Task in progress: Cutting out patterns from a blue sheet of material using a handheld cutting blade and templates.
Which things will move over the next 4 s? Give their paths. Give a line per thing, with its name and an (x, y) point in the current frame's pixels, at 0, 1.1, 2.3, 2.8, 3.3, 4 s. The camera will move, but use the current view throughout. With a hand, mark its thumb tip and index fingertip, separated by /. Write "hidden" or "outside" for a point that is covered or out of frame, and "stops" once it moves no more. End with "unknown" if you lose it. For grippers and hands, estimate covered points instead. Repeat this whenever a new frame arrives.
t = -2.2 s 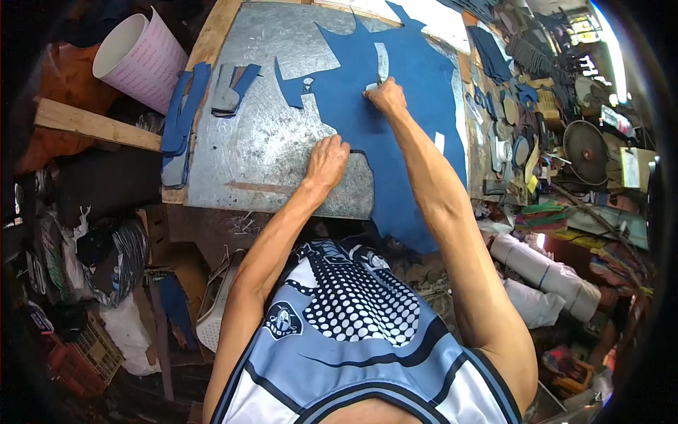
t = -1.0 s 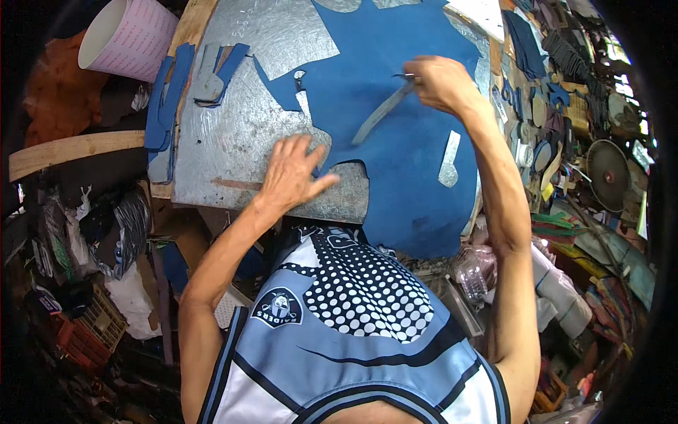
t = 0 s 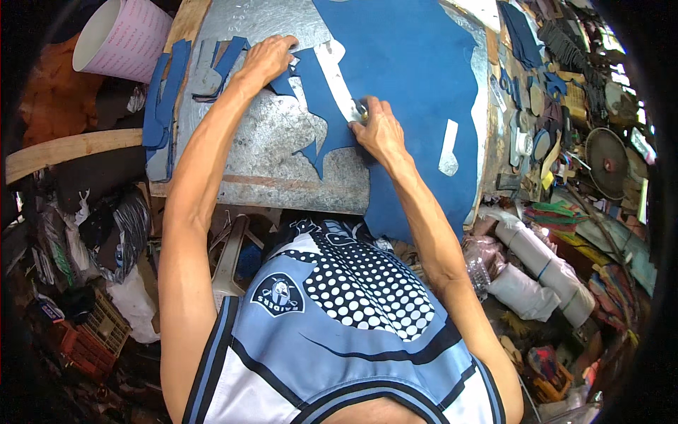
long curved metal template: (336, 81) (323, 93) (322, 98) stops
handheld cutting blade: (361, 111) (350, 135) (355, 149) (357, 151) (359, 151) (370, 134)
left hand: (288, 56)/(295, 42) (309, 83)/(308, 52) (313, 94)/(307, 68) stops
right hand: (357, 123)/(366, 107) (343, 139)/(348, 119) (348, 151)/(350, 130) (349, 153)/(351, 132) (350, 151)/(351, 129) (357, 141)/(361, 127)

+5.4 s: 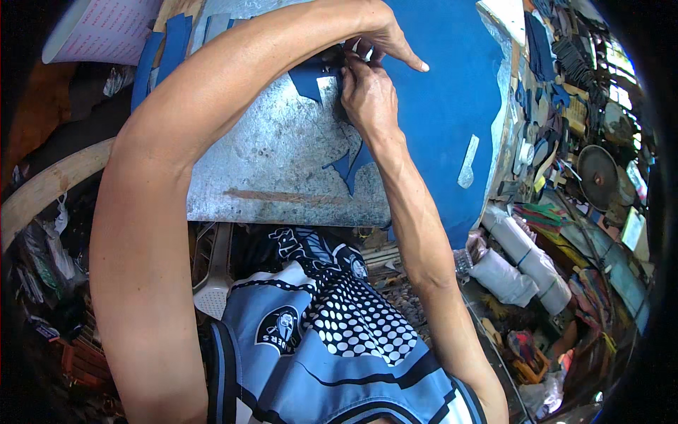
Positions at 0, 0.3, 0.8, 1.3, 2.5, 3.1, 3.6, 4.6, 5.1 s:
long curved metal template: (358, 48) (360, 56) (363, 83) (361, 103) (363, 102) (381, 105) (378, 110) (375, 117) (376, 119)
handheld cutting blade: (349, 64) (351, 69) (359, 108) (370, 143) (387, 191) (394, 238) (449, 284) (377, 45) (371, 47)
jagged blue leather scrap: hidden hidden hidden (345, 157) (345, 157) (376, 176) hidden hidden hidden
left hand: (427, 53)/(371, 54) (421, 71)/(366, 45) (341, 104)/(357, 87) (341, 104)/(357, 87) (357, 135)/(359, 125) (371, 121)/(370, 118) (382, 124)/(380, 111) (371, 121)/(368, 77) (372, 121)/(368, 80)
right hand: (347, 70)/(349, 58) (351, 76)/(352, 63) (364, 113)/(362, 97) (379, 154)/(374, 138) (381, 195)/(387, 180) (392, 240)/(395, 232) (447, 286)/(452, 281) (377, 49)/(365, 41) (377, 48)/(365, 42)

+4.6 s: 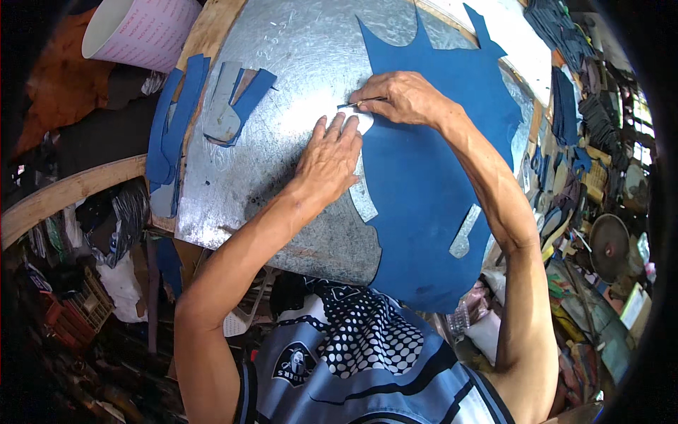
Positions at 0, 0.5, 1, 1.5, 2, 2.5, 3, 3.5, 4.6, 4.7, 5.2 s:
long curved metal template: (357, 175) (357, 176) (357, 174) (355, 172) (355, 174) (351, 168) (351, 169) (352, 168) (349, 160) (349, 156) (345, 150)
handheld cutting blade: (366, 102) (359, 103) (371, 102) (382, 101) (382, 106) (377, 109) (377, 110) (378, 119) (373, 140) (371, 139) (361, 146)
left hand: (354, 178)/(355, 134) (354, 178)/(354, 136) (353, 178)/(353, 138) (351, 178)/(353, 137) (350, 177)/(355, 135) (346, 176)/(355, 131) (346, 175)/(355, 130) (345, 177)/(355, 131) (342, 165)/(358, 128) (341, 161)/(358, 128) (339, 157)/(359, 130)
right hand: (364, 106)/(355, 96) (364, 105)/(355, 98) (374, 103)/(364, 95) (382, 103)/(374, 96) (386, 109)/(378, 101) (383, 115)/(376, 104) (384, 118)/(378, 106) (383, 126)/(381, 115) (373, 145)/(377, 138) (372, 146)/(375, 140) (363, 147)/(367, 145)

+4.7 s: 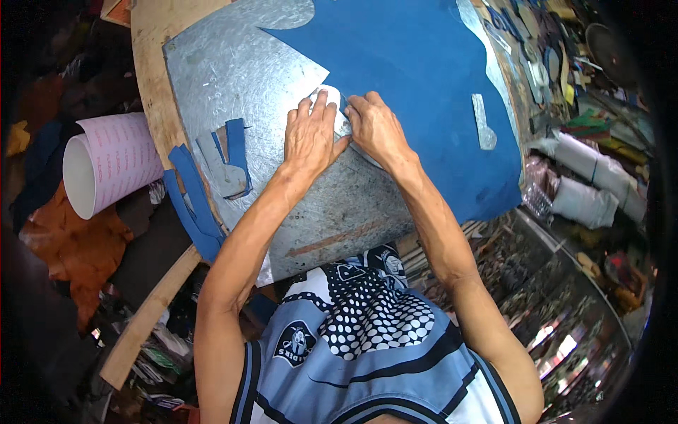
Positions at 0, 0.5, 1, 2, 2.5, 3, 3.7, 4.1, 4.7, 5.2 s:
long curved metal template: (343, 131) (337, 129) (338, 121) (347, 135) (348, 137) (339, 123) (342, 124) (340, 121) (358, 118) (394, 100)
handheld cutting blade: (350, 106) (346, 117) (347, 125) (392, 158) (408, 162) (395, 176) (395, 178) (386, 194) (387, 153) (421, 151)
left hand: (341, 140)/(333, 106) (336, 138)/(334, 107) (338, 134)/(337, 106) (358, 147)/(326, 108) (356, 146)/(333, 110) (386, 156)/(375, 140) (388, 158)/(379, 140) (389, 156)/(376, 138) (344, 140)/(339, 118) (340, 146)/(318, 119)
right hand: (353, 111)/(353, 104) (347, 117)/(350, 112) (348, 127)/(352, 125) (396, 160)/(393, 151) (417, 168)/(412, 157) (394, 179)/(399, 170) (395, 178)/(401, 169) (384, 194)/(391, 188) (385, 157)/(389, 145) (411, 129)/(406, 129)

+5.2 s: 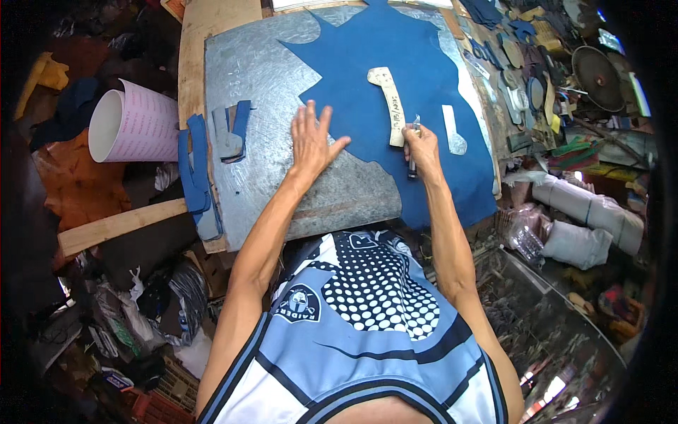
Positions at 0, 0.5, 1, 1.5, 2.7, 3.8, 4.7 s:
long curved metal template: (393, 104) (391, 106) (399, 103) (405, 101) (319, 153) (204, 161) (204, 161)
handheld cutting blade: (413, 148) (409, 151) (418, 152) (428, 151) (374, 190) (287, 161) (468, 175)
curved blue leather cutout: (323, 132) (321, 131) (283, 86) (201, 169) (200, 164) (204, 156) hidden
left hand: (344, 136)/(329, 109) (296, 86)/(269, 87) (263, 76)/(257, 80) (202, 193)/(200, 191) (221, 204)/(209, 202) (227, 230)/(223, 230) (410, 175)/(405, 145)
right hand: (405, 127)/(402, 130) (399, 127)/(396, 132) (410, 124)/(406, 131) (419, 123)/(417, 128) (358, 158)/(352, 152) (258, 148)/(262, 142) (458, 164)/(459, 174)

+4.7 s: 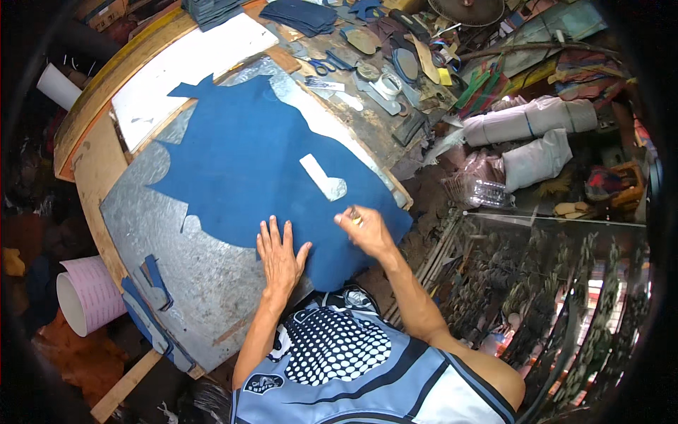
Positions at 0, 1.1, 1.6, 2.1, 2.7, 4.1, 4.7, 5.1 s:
handheld cutting blade: (355, 218) (353, 80) (395, 141) (379, 125) (392, 103) (437, 200) (390, 106) hidden
short grey metal template: hidden (345, 102) (363, 130) (360, 116) stops
curved grey template with round end: (378, 98) (378, 98) (378, 98) (378, 98) (374, 92) (416, 186) (380, 109) hidden
left hand: (305, 245)/(285, 223) (308, 255)/(289, 234) (307, 246)/(293, 228) (295, 256)/(286, 238) (275, 215)/(253, 195) (181, 171)/(171, 163) (284, 121)/(262, 108) (284, 121)/(261, 107)
right hand: (338, 215)/(346, 222) (358, 94)/(358, 93) (378, 136)/(378, 141) (376, 124)/(379, 118) (388, 107)/(389, 96) (426, 198)/(425, 197) (382, 106)/(386, 103) (346, 91)/(345, 87)

